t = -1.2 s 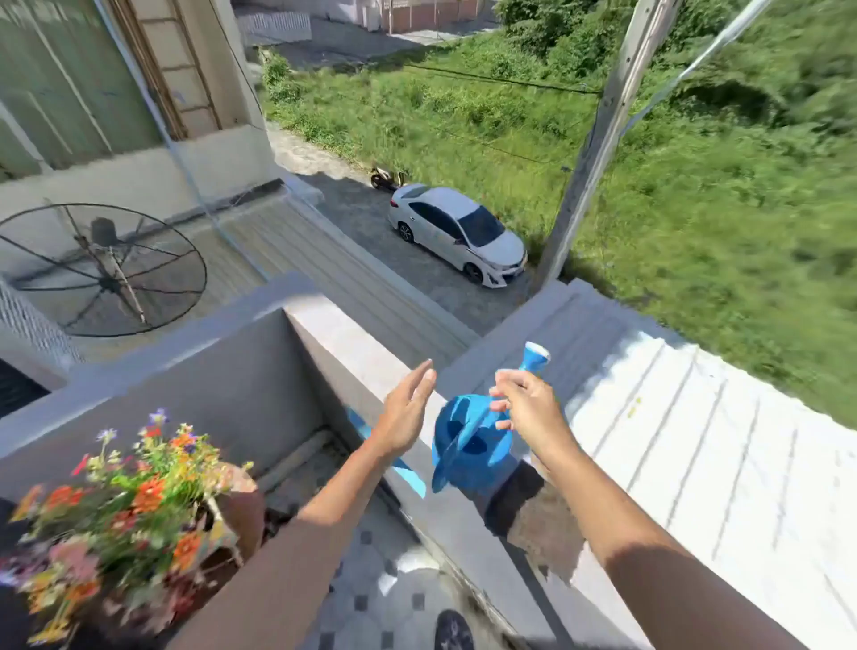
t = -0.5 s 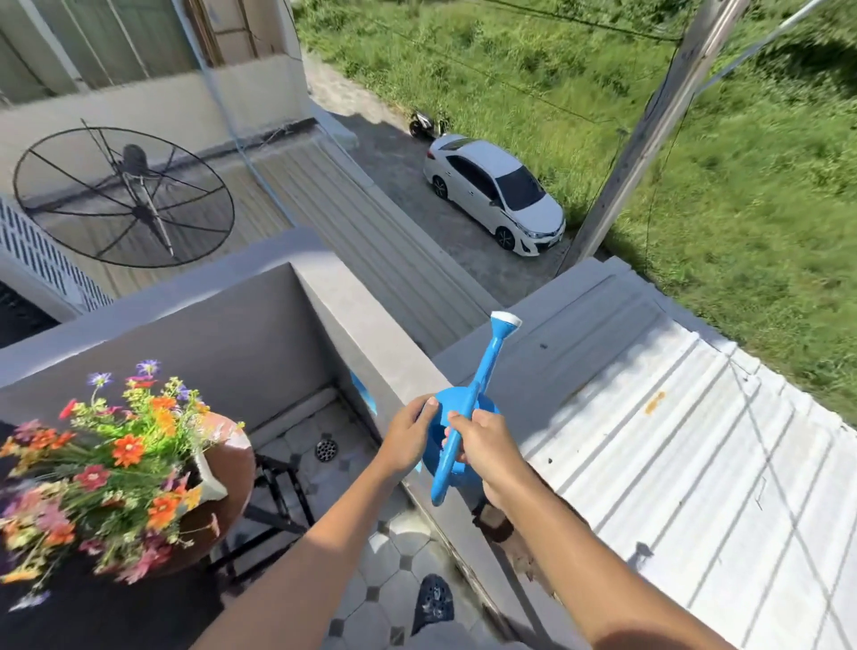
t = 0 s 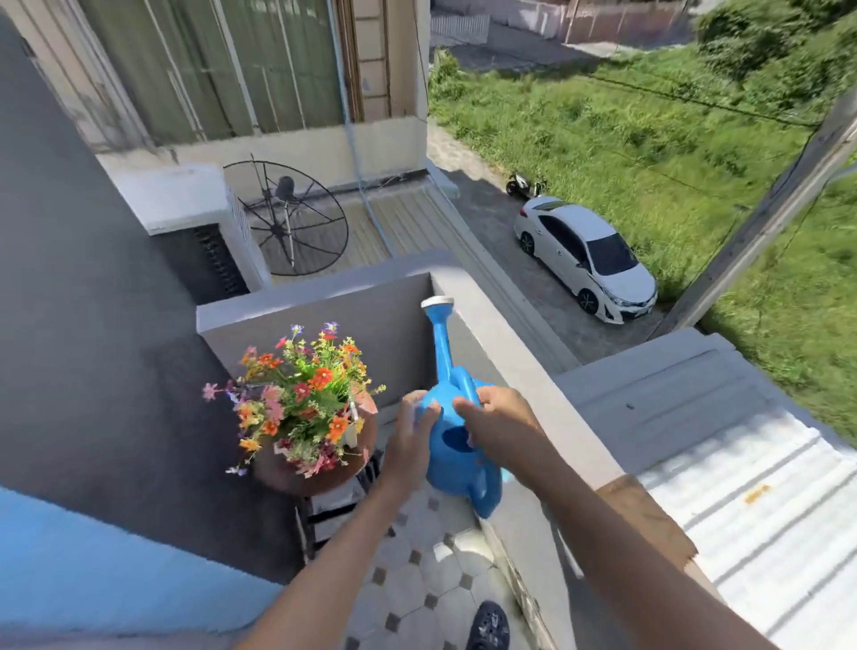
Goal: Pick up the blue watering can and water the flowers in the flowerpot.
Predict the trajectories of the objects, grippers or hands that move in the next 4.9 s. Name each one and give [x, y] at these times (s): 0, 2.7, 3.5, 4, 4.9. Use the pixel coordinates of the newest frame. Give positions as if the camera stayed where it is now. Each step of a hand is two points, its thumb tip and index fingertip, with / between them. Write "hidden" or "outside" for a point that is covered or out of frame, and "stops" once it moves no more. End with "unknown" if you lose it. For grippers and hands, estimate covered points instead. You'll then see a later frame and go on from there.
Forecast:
blue watering can: [455, 440] [319, 511] [398, 528] [376, 537] [372, 505]
left hand: [439, 401]/[439, 399] [268, 446]/[294, 462] [345, 464]/[361, 477] [323, 471]/[342, 490] [319, 436]/[342, 459]
right hand: [461, 401]/[471, 423] [285, 407]/[289, 419] [367, 426]/[384, 436] [340, 430]/[362, 447] [343, 399]/[366, 411]

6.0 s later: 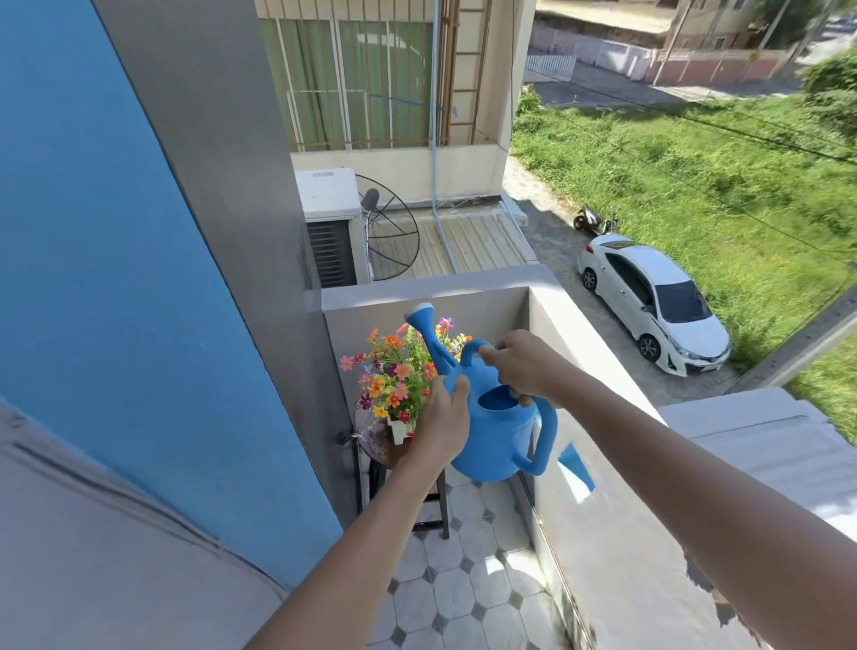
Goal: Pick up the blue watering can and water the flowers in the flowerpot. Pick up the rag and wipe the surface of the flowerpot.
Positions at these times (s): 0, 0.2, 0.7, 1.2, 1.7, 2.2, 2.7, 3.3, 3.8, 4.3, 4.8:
blue watering can: [493, 422] [507, 420] [564, 413] [684, 443] [667, 434] [674, 433] stops
brown rag: [712, 594] [712, 594] [712, 594] [712, 594] [712, 594] [712, 594] [772, 537] [735, 487] [535, 434] [510, 411] [520, 384]
left hand: [463, 374]/[464, 385] [487, 376]/[486, 381] [561, 374]/[555, 379] [679, 398]/[672, 400] [673, 391]/[672, 411] [688, 379]/[672, 373] [736, 528]/[716, 506] [699, 489]/[711, 492] [500, 429]/[508, 417] [494, 415]/[490, 435] [462, 408]/[460, 406]
right hand: [487, 347]/[496, 375] [515, 358]/[523, 372] [600, 363]/[596, 377] [717, 386]/[707, 398] [706, 393]/[696, 399] [736, 408]/[722, 411] [769, 554]/[759, 539] [703, 515]/[720, 485] [542, 463]/[534, 451] [509, 424]/[506, 410] [514, 394]/[518, 387]

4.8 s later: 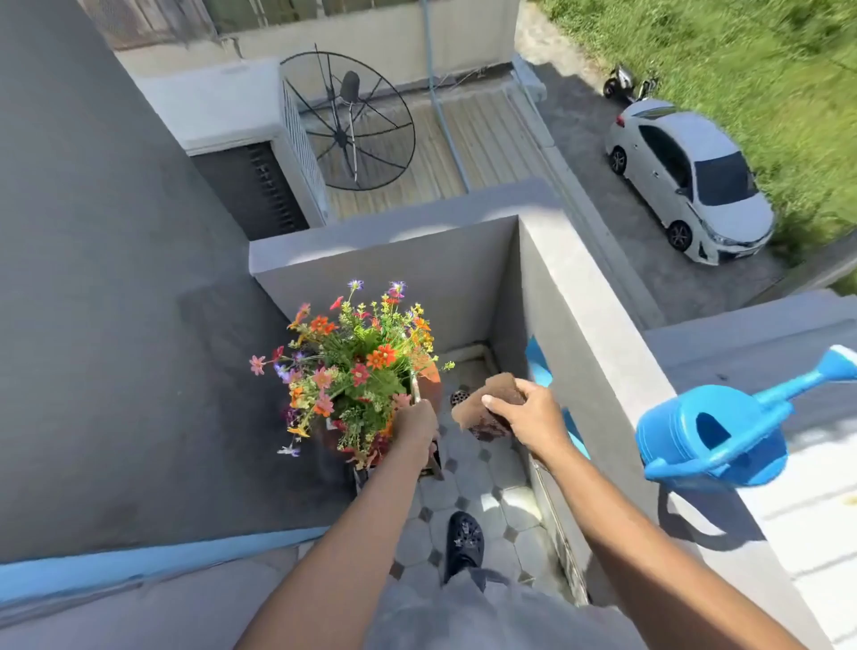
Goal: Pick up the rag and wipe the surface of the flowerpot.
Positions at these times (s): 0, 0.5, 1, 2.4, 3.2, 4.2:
brown rag: [483, 407] [465, 405] [473, 349] [372, 218] [372, 238] [349, 244]
white flowerpot with colorful flowers: [359, 381] [359, 382] [327, 342] [266, 193] [265, 191] [241, 177]
left hand: [422, 410]/[423, 402] [402, 400]/[420, 405] [353, 378]/[360, 383] [295, 256]/[291, 262] [291, 255]/[285, 259] [273, 234]/[260, 237]
right hand: [485, 402]/[491, 389] [466, 385]/[479, 390] [483, 337]/[483, 339] [355, 235]/[353, 210] [373, 258]/[359, 234] [346, 259]/[335, 238]

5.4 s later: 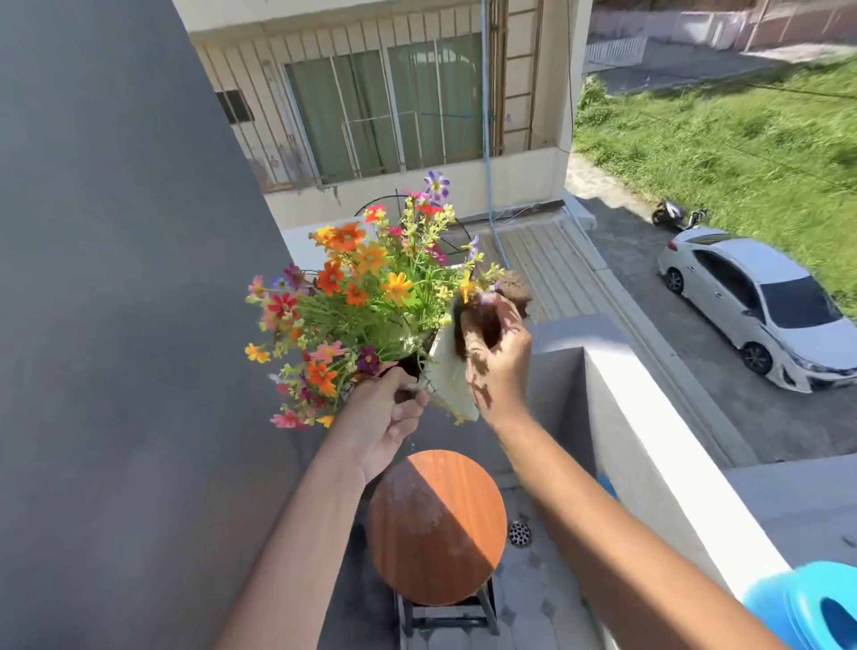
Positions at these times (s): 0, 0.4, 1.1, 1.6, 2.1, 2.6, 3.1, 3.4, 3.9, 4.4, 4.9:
brown rag: [493, 308] [471, 366] [452, 366] [465, 346] [468, 339] [498, 323] [478, 348] [502, 340] [511, 382] [488, 377] [455, 387]
white flowerpot with colorful flowers: [386, 319] [376, 316] [378, 311] [377, 313] [377, 316] [391, 317] [369, 307] [395, 304] [410, 324] [414, 301] [401, 301]
left hand: [413, 379]/[405, 385] [395, 374]/[406, 378] [403, 373]/[397, 376] [404, 376]/[406, 383] [411, 385]/[406, 392] [416, 386]/[413, 400] [368, 368]/[359, 376] [351, 362]/[345, 372] [354, 368]/[348, 390] [293, 320]/[308, 332] [419, 351]/[402, 378]
right hand: [466, 323]/[471, 301] [467, 372]/[459, 354] [442, 357]/[438, 338] [466, 335]/[472, 316] [466, 317]/[469, 306] [506, 313]/[498, 310] [478, 331]/[479, 322] [487, 284]/[489, 300] [482, 330]/[480, 328] [484, 334]/[503, 336] [452, 340]/[472, 349]

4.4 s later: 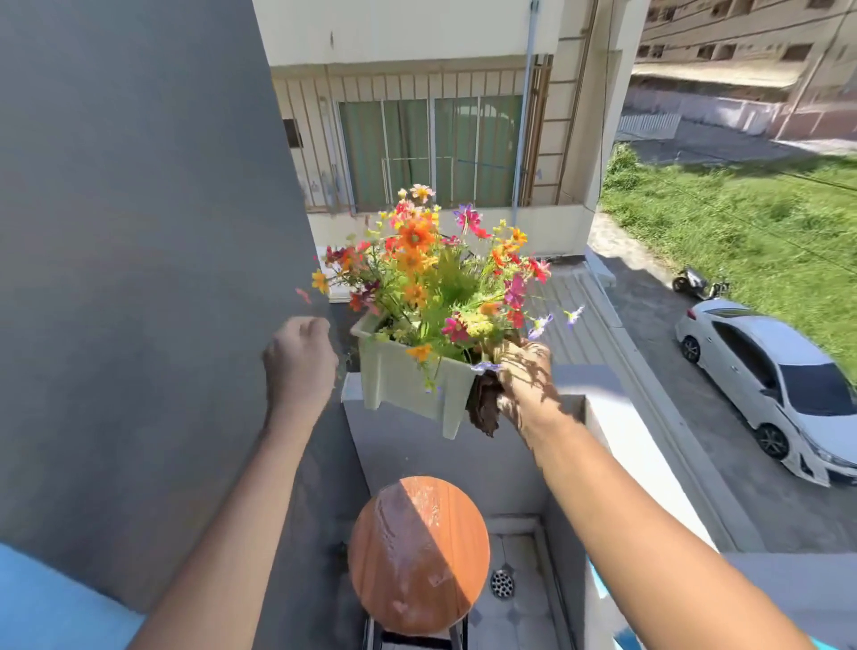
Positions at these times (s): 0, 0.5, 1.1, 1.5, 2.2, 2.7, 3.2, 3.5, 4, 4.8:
brown rag: [486, 399] [455, 405] [511, 328] [457, 392] [456, 391] [494, 375] [457, 396] [450, 367] [460, 377] [457, 365]
white flowerpot with colorful flowers: [428, 322] [417, 321] [413, 327] [409, 319] [406, 310] [409, 323] [399, 317] [401, 314] [406, 298] [400, 301]
left hand: [321, 323]/[332, 336] [427, 367]/[408, 392] [406, 387]/[419, 401] [402, 373]/[407, 383] [395, 376]/[399, 381] [413, 399]/[424, 401] [390, 384]/[397, 382] [403, 370]/[404, 376] stops
right hand: [487, 360]/[504, 363] [458, 361]/[475, 371] [505, 322]/[510, 300] [443, 385]/[442, 362] [449, 381]/[444, 357] [506, 335]/[509, 350] [454, 402]/[446, 384] [452, 380]/[445, 360] [460, 363]/[448, 341] [460, 330]/[459, 313]

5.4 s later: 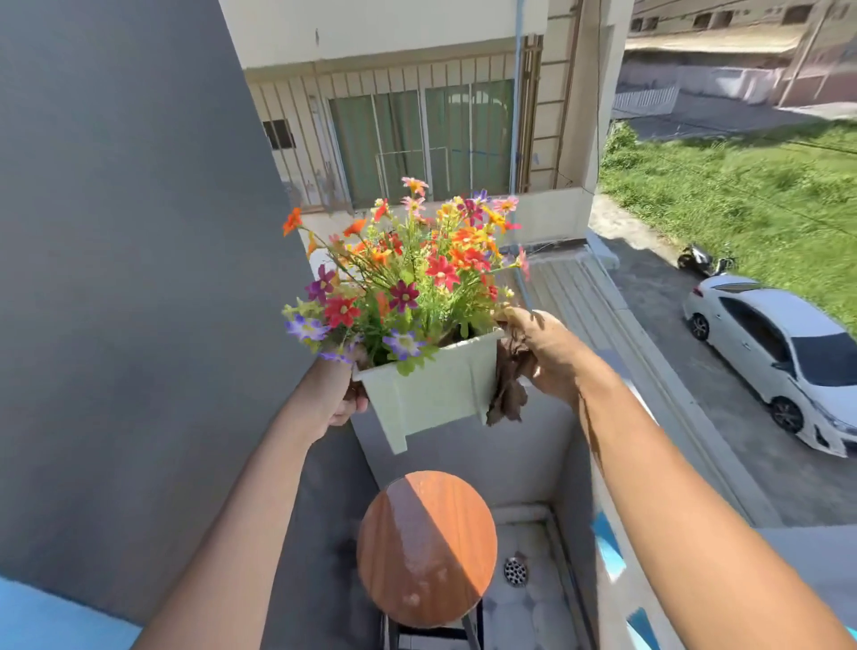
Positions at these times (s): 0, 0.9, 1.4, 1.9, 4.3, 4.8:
brown rag: [510, 382] [471, 396] [513, 328] [508, 349] [497, 385] [511, 442]
white flowerpot with colorful flowers: [415, 328] [423, 321] [426, 326] [433, 325] [391, 318] [406, 351]
left hand: [365, 358]/[364, 382] [429, 361]/[444, 388] [420, 385]/[422, 392] [416, 386]/[423, 391] [350, 389]/[348, 392] [347, 401]/[330, 405]
right hand: [484, 308]/[475, 327] [464, 384]/[470, 378] [516, 312]/[516, 292] [507, 355]/[509, 338] [495, 328]/[489, 322] [549, 437]/[538, 398]

